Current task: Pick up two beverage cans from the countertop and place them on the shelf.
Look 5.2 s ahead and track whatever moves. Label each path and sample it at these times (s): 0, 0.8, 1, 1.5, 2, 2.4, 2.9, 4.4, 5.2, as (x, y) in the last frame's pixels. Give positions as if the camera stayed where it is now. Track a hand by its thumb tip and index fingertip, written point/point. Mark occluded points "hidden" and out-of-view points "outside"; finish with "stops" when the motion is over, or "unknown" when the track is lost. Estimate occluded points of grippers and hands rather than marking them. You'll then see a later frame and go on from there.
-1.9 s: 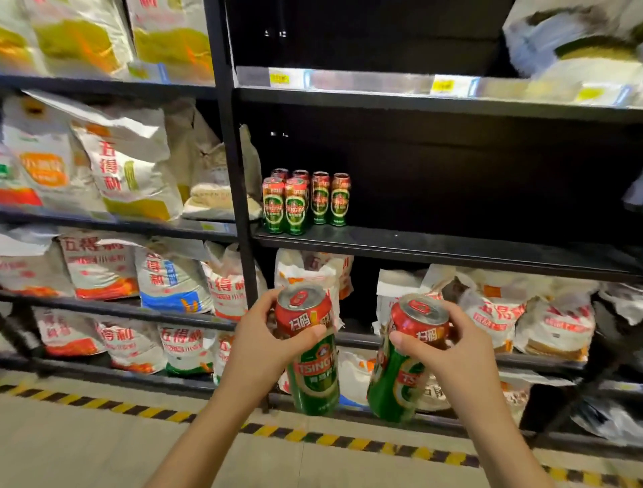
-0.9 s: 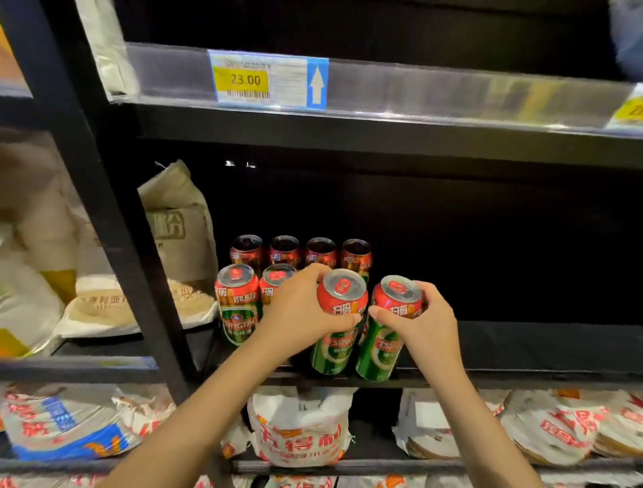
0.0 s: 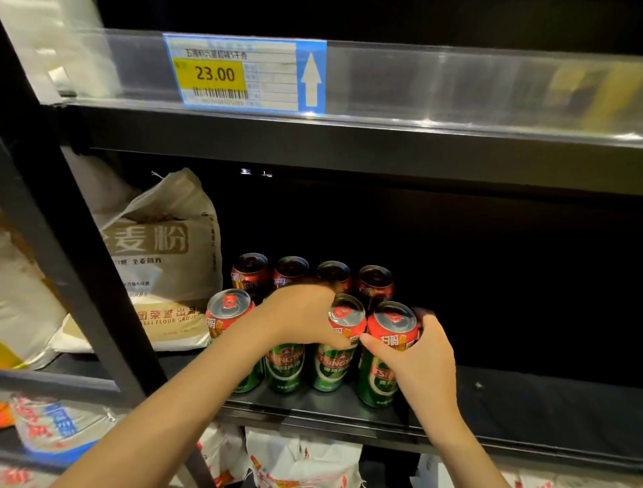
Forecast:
tall green and red beer can: (385, 354) (381, 358) (377, 354) (372, 353) (371, 352) (370, 353) (369, 351) hidden hidden
left hand: (352, 340)/(318, 322) (351, 339)/(319, 312) (348, 338)/(322, 308) (344, 340)/(328, 300) (304, 337)/(297, 293) (322, 326)/(304, 286) (348, 336)/(316, 309) unknown
right hand: (360, 339)/(402, 311) (370, 361)/(389, 321) (364, 357)/(387, 318) (360, 358)/(384, 318) (360, 357)/(382, 321) stops

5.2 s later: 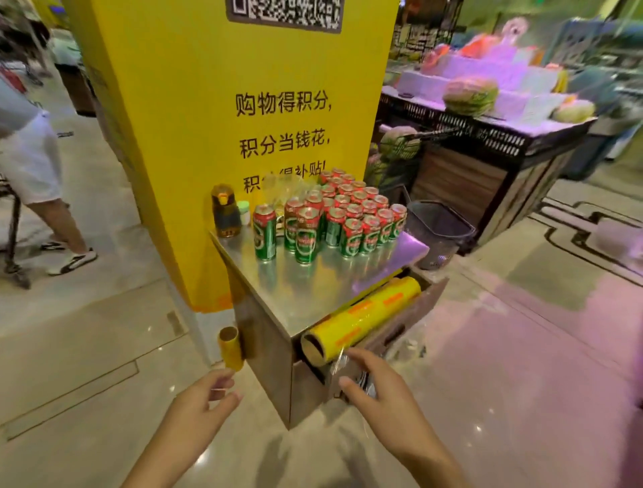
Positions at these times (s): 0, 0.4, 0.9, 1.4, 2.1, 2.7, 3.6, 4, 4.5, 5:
tall green and red beer can: (265, 233) (265, 233) (265, 233) (264, 235) (263, 253) outside hidden hidden hidden hidden
tall green and red beer can: (306, 237) (306, 237) (306, 237) (306, 239) (303, 238) (185, 423) hidden hidden hidden hidden
left hand: (241, 393)/(239, 376) (317, 274)/(312, 264) (276, 240)/(256, 234) (278, 225)/(261, 210) (280, 232)/(256, 216) outside unknown
right hand: (341, 374)/(342, 345) (356, 287)/(355, 275) (308, 230)/(313, 216) (300, 228)/(306, 220) (303, 230)/(300, 211) (201, 431)/(151, 405) unknown

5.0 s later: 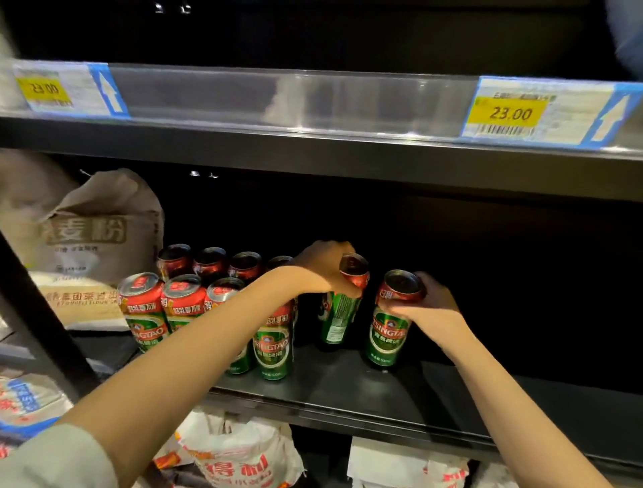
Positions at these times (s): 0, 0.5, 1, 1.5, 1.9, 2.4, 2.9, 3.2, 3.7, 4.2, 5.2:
tall green and red beer can: (343, 301) (338, 310) (331, 308) (330, 311) (322, 310) (319, 309) (320, 310) (318, 303) stops
tall green and red beer can: (393, 319) (378, 314) (373, 314) (372, 315) (360, 312) (357, 312) stops
left hand: (359, 293)/(356, 265) (354, 298)/(352, 268) (349, 296)/(336, 269) (336, 303)/(345, 274) (341, 295)/(327, 263) (333, 298)/(334, 272) (335, 299)/(328, 273) (335, 276)/(337, 248) unknown
right hand: (378, 309)/(395, 281) (364, 308)/(379, 278) (358, 306)/(370, 277) (361, 308)/(372, 274) (346, 304)/(361, 269) (348, 309)/(358, 272) (353, 314)/(359, 275) (372, 315)/(396, 284) unknown

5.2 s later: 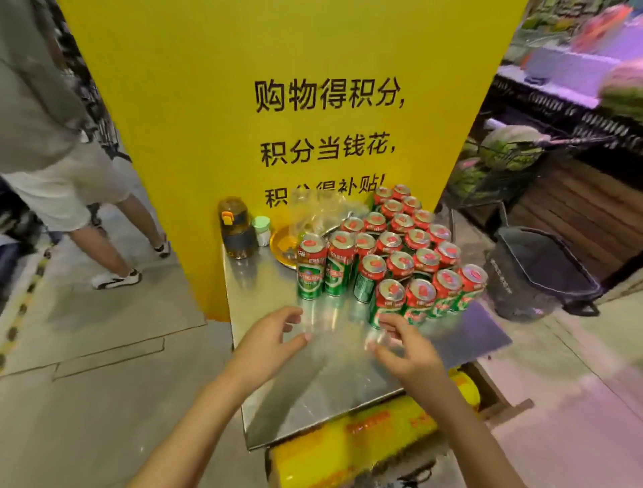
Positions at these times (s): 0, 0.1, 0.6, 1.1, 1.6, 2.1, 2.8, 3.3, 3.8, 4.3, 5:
tall green and red beer can: (310, 268) (310, 268) (312, 266) (309, 271) (273, 314) outside hidden hidden hidden hidden hidden
tall green and red beer can: (339, 264) (339, 264) (338, 261) (338, 263) (320, 285) outside hidden hidden hidden hidden hidden
left hand: (310, 332)/(306, 307) (308, 307)/(297, 285) (323, 269)/(306, 228) (325, 269)/(305, 247) (285, 302)/(255, 277) outside unknown
right hand: (368, 345)/(372, 317) (365, 301)/(370, 273) (330, 262)/(340, 224) (330, 264)/(334, 235) (317, 291)/(304, 254) outside unknown

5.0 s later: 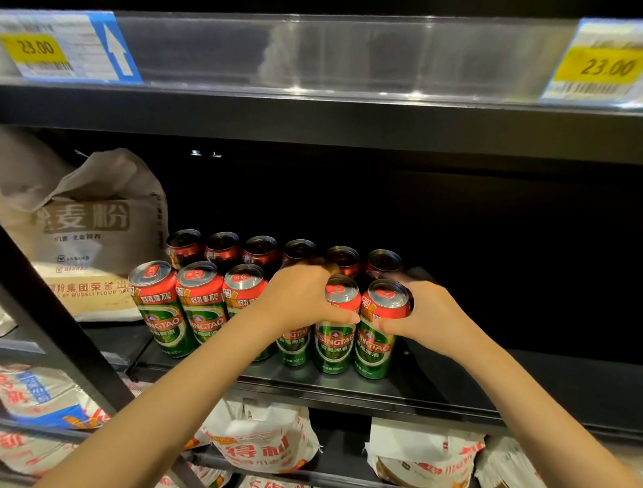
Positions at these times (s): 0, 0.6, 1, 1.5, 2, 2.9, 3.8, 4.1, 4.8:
tall green and red beer can: (337, 326) (336, 323) (337, 322) (330, 312) stops
left hand: (359, 314)/(328, 285) (357, 306)/(342, 273) (356, 309)/(327, 289) (459, 379)/(467, 326) unknown
right hand: (370, 323)/(373, 285) (374, 308)/(387, 276) (373, 310)/(387, 277) outside/(565, 450) unknown

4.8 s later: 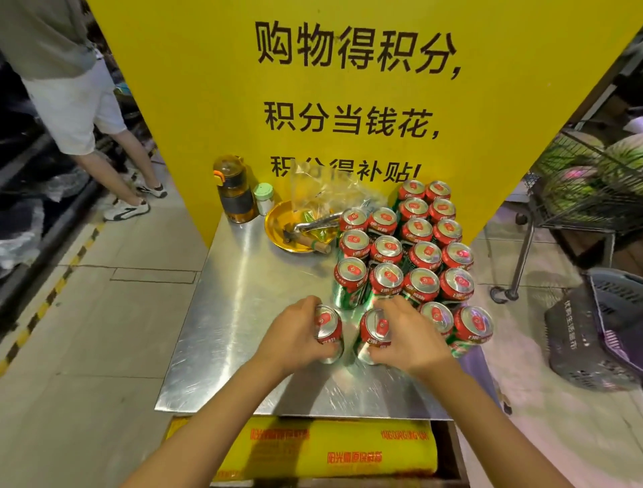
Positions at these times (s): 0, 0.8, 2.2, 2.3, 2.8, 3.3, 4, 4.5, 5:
short green and red beer can: (328, 333) outside hidden hidden hidden hidden hidden hidden hidden
short green and red beer can: (374, 335) outside hidden hidden outside hidden hidden hidden hidden
left hand: (338, 346)/(323, 309) outside unknown
right hand: (367, 348)/(370, 302) outside unknown

